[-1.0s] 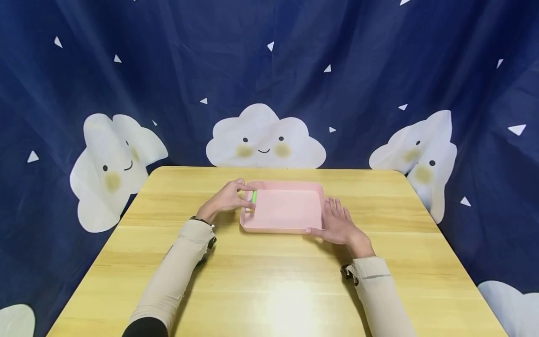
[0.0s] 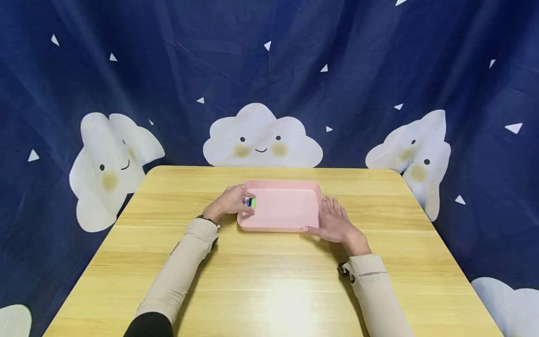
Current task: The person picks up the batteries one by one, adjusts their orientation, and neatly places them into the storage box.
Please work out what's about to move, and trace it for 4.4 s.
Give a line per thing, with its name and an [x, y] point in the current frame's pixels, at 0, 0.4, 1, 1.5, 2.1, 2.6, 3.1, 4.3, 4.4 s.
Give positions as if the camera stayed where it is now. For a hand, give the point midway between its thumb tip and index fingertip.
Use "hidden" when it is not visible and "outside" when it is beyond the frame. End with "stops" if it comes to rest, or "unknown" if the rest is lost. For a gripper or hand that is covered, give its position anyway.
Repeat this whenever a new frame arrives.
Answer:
left hand: [253, 206] [253, 207] [253, 207] [253, 205] [242, 192] [208, 194] [187, 224] [182, 254] [183, 252]

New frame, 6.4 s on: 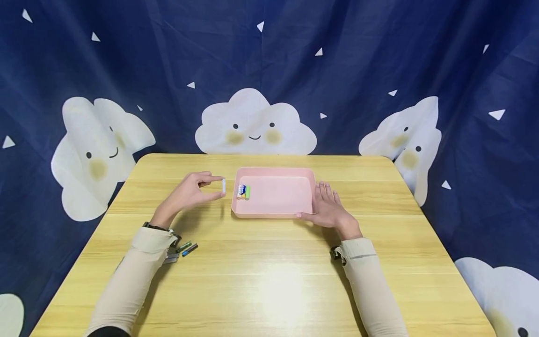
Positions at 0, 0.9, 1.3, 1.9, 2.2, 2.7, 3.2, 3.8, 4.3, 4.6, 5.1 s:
pale blue-white battery: [224, 186] [243, 183] [250, 185] [253, 190] stops
left hand: [222, 188] [242, 184] [249, 186] [252, 191] [251, 192] [250, 193] [249, 194] [250, 192] [239, 183] [224, 181] [199, 195]

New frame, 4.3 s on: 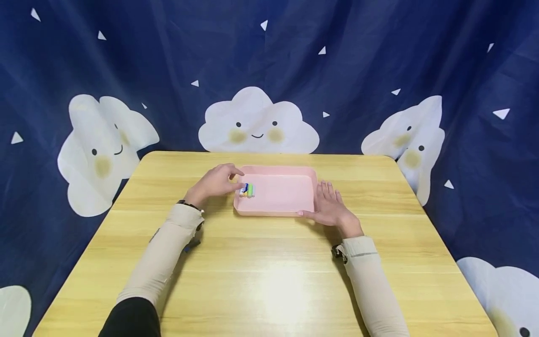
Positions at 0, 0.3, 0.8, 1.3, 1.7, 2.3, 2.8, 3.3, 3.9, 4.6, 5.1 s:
dark green and black battery: hidden [187, 243] [187, 243] [187, 243] [187, 243] [187, 243] [187, 244] [188, 241] [186, 237] [204, 206] [219, 192]
left hand: [242, 181] [227, 179] [203, 193] [181, 230] [182, 236] [186, 238] [186, 241] [186, 236] [181, 234] [202, 209] [217, 195]

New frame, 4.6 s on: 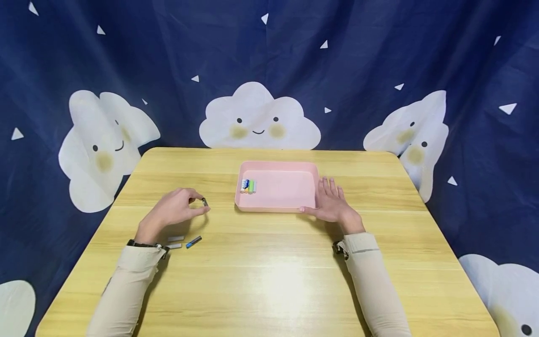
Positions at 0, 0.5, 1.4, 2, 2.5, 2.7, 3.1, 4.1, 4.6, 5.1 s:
dark green and black battery: [205, 202] [219, 188] [243, 177] [252, 179] [257, 184] stops
left hand: [203, 206] [218, 191] [241, 179] [250, 181] [255, 186] [256, 188] [257, 188] [255, 186] [235, 174] [203, 181]

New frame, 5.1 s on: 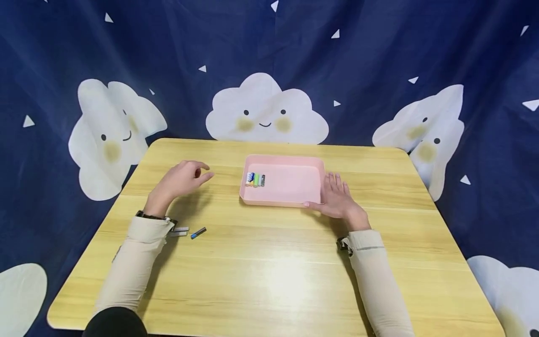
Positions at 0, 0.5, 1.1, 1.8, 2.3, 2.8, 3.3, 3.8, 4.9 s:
white battery: [180, 228] [180, 228] hidden hidden [184, 223] [200, 205] [215, 190] [231, 178] [256, 172]
left hand: [209, 174] [183, 208] [177, 233] [178, 234] [177, 227] [197, 209] [212, 195] [228, 183] [253, 175]

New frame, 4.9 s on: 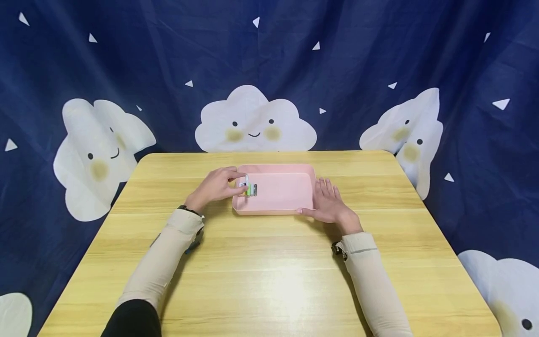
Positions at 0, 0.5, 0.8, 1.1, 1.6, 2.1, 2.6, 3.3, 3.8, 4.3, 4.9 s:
white battery: [247, 181] [255, 183] [257, 186] stops
left hand: [244, 184] [252, 188] [255, 188] [256, 192] [255, 191] [256, 190] [256, 190] [239, 178] [201, 192] [170, 224] [164, 249]

